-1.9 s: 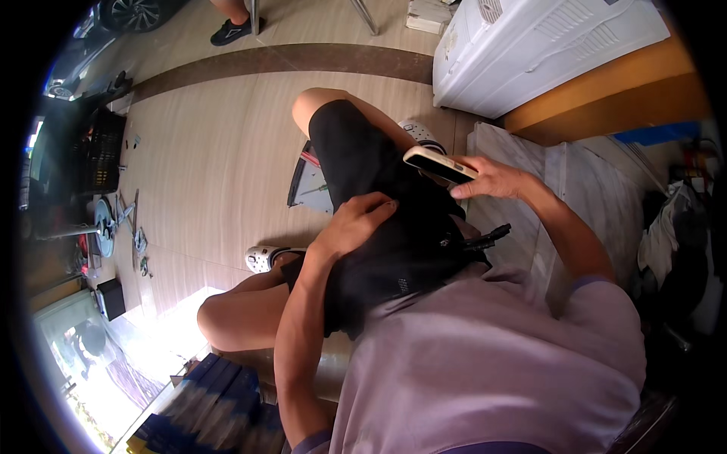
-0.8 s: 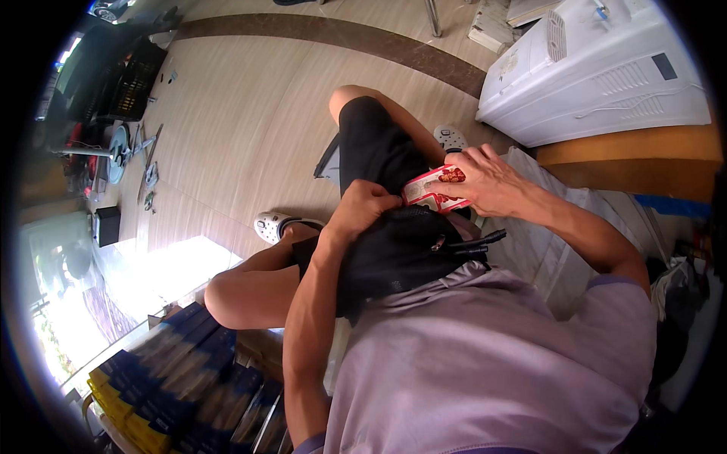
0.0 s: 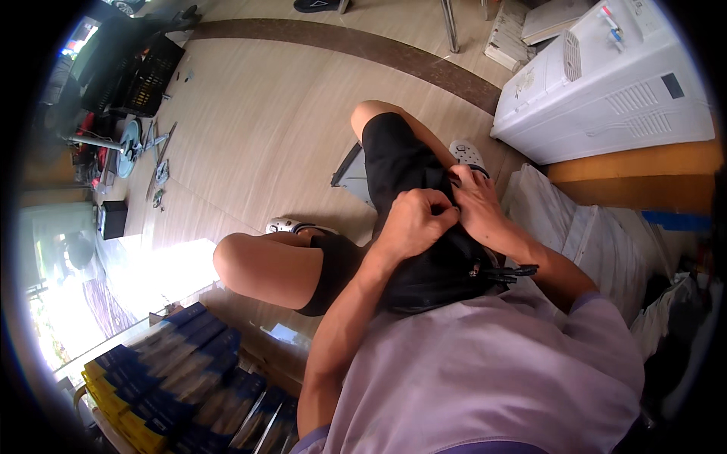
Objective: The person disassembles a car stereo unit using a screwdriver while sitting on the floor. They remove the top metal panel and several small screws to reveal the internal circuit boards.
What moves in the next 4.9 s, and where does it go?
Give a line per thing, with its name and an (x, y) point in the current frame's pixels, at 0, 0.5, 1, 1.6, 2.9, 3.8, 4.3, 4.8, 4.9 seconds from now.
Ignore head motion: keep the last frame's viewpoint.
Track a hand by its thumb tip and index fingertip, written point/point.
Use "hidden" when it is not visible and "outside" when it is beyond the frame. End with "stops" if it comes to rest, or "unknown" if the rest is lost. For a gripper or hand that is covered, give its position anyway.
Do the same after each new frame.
car stereo unit: (352, 174) (352, 174) (352, 174) (352, 174) (347, 161) (344, 159) stops
metal stereo cover panel: (357, 177) (357, 177) (357, 177) (357, 177) (348, 163) (346, 160) stops
red-handled screwdriver: (359, 139) (359, 139) (359, 139) (359, 139) (359, 139) (351, 145) (357, 140) (340, 153) (347, 152)
left hand: (456, 216)/(452, 212) (466, 222)/(461, 218) (471, 227)/(473, 223) (375, 191)/(376, 186) (314, 171)/(327, 180) (331, 193)/(336, 193) (295, 188)/(297, 185) (271, 176)/(265, 172) (279, 173)/(272, 169)
right hand: (460, 205)/(450, 185) (476, 203)/(473, 168) (479, 200)/(471, 162) (362, 98)/(363, 80) (345, 132)/(361, 141) (347, 140)/(354, 138) (349, 141)/(353, 141) (343, 161)/(343, 155) (346, 158)/(346, 154)

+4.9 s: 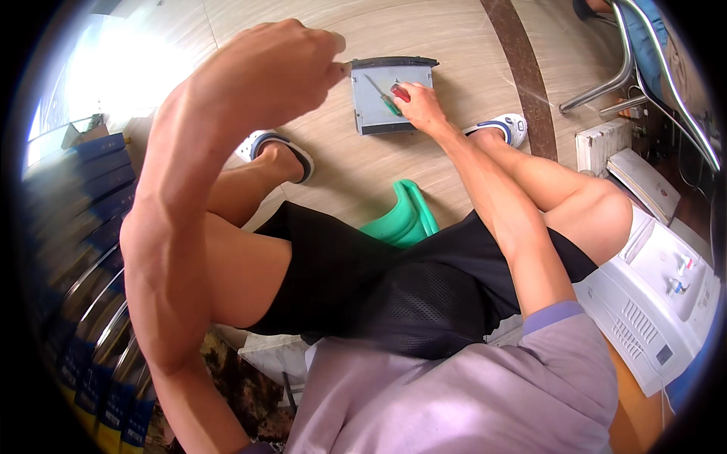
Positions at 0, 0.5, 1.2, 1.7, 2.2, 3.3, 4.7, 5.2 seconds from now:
red-handled screwdriver: (403, 95) (399, 96) (404, 83) (400, 81) (406, 77) (464, 121) (400, 159) (413, 155)
left hand: (331, 66)/(323, 51) (371, 242)/(366, 234) (377, 227)/(375, 215) (394, 233)/(389, 223) (406, 232)/(401, 218) (344, 221)/(348, 195) (405, 277)/(411, 252) (403, 272)/(405, 256)
right hand: (390, 96)/(393, 91) (390, 94)/(396, 92) (395, 83)/(400, 81) (391, 80)/(396, 75) (400, 80)/(407, 79) (456, 107)/(455, 113) (396, 162)/(398, 152) (398, 153)/(406, 145)

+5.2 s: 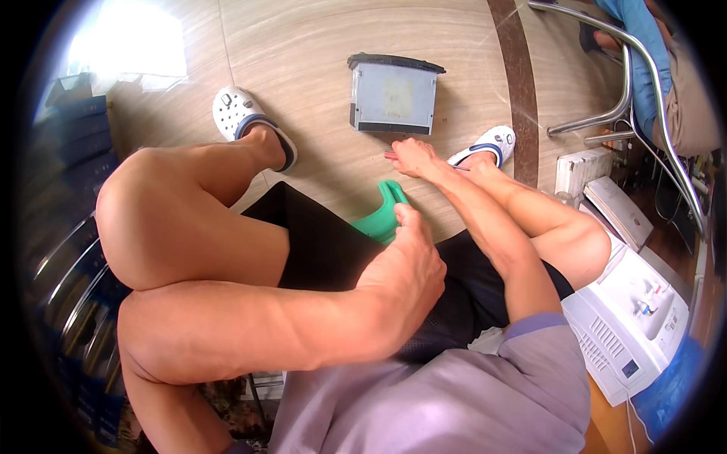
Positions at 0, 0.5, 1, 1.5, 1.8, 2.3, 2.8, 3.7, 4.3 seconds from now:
red-handled screwdriver: (403, 158) (421, 47) (399, 65) (403, 63) (401, 66) (399, 65) (390, 65) (389, 63) (389, 50)
left hand: (402, 275)/(403, 258) (417, 265)/(420, 240) (428, 249)/(433, 221) (429, 250)/(433, 220) unknown
right hand: (391, 154)/(399, 147) (403, 47)/(411, 44) (392, 62)/(399, 58) (393, 58)/(402, 55) (392, 62)/(401, 57) (389, 64)/(398, 57) (389, 59)/(395, 51) (388, 54)/(383, 47) (382, 47)/(375, 37)

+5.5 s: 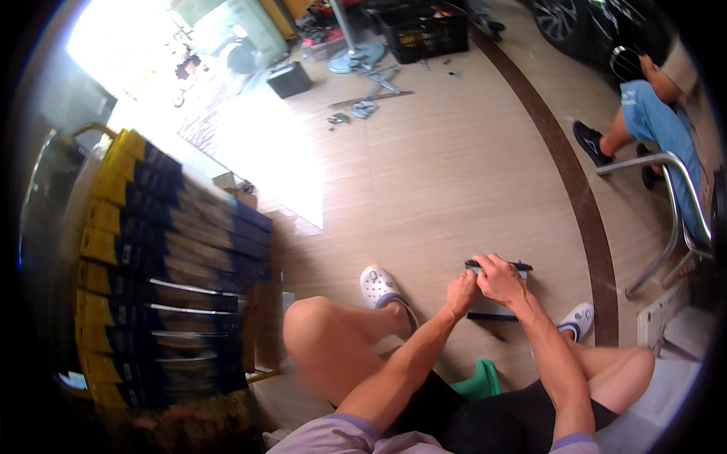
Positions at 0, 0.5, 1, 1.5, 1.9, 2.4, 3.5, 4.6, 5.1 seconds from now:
metal stereo cover panel: (492, 304) (492, 304) (501, 299) (498, 309) (530, 303) (560, 302) (560, 302) (521, 305) (518, 303)
red-handled screwdriver: (479, 270) (488, 273) (505, 258) (587, 285) (635, 264) (644, 285) (634, 280) (618, 279) (626, 280)
left hand: (478, 284)/(475, 282) (478, 279)/(475, 279) (470, 280)/(468, 278) (466, 287)/(465, 277) (476, 276)/(476, 271) (521, 339)/(520, 342) (497, 328)/(499, 331) (476, 300)/(478, 307) (472, 299)/(475, 302)
right hand: (486, 277)/(481, 264) (491, 277)/(485, 263) (507, 252)/(504, 243) (594, 282)/(594, 272) (638, 254)/(640, 244) (643, 287)/(647, 279) (646, 282)/(648, 278) (633, 273)/(633, 267) (636, 274)/(636, 267)

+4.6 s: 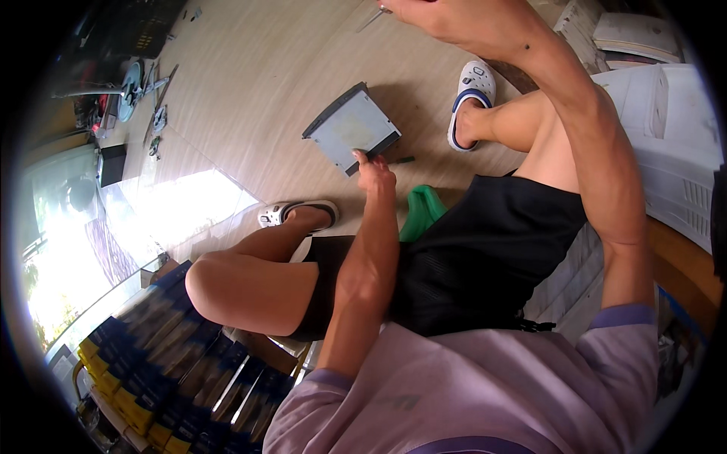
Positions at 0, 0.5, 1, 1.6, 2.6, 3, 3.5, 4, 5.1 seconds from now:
metal stereo cover panel: (353, 132) (359, 127) (333, 130) (300, 112) (274, 167) (282, 171) (295, 171) (284, 174) (284, 174)
red-handled screwdriver: (379, 14) (392, 5) hidden hidden (363, 37) (364, 57) (403, 118) (414, 118) (400, 122)
left hand: (351, 149)/(363, 151) (347, 152)/(355, 151) (306, 130)/(320, 126) (271, 131)/(280, 128) (284, 178)/(292, 175) (296, 181)/(304, 177) (312, 185)/(325, 182) (308, 171)/(315, 176) (343, 243)/(341, 240)
right hand: outside outside outside outside (363, 22)/(354, 13) (366, 55)/(364, 49) (418, 118)/(405, 115) (427, 114)/(414, 112) (410, 123)/(404, 118)

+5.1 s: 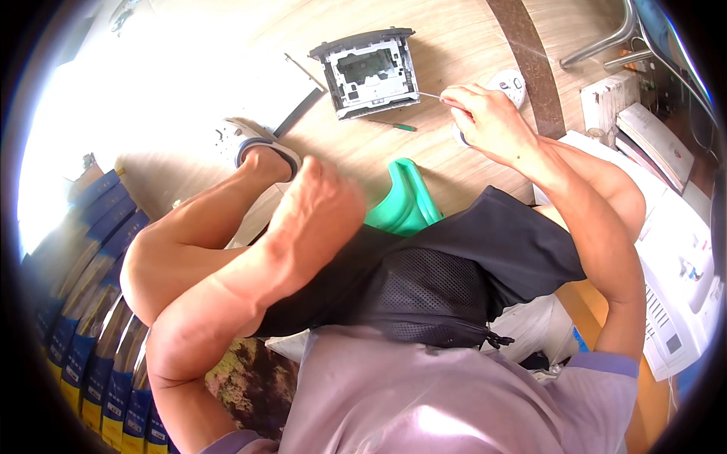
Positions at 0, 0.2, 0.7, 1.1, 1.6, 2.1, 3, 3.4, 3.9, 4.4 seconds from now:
left hand: (329, 208)/(328, 203) (331, 201)/(329, 201) (337, 197)/(334, 197) (343, 196)/(341, 196) (345, 195)/(344, 194) (351, 195)/(350, 189) (353, 196)/(350, 191) (352, 194)/(350, 187) (354, 193)/(352, 188) (360, 195)/(356, 189)

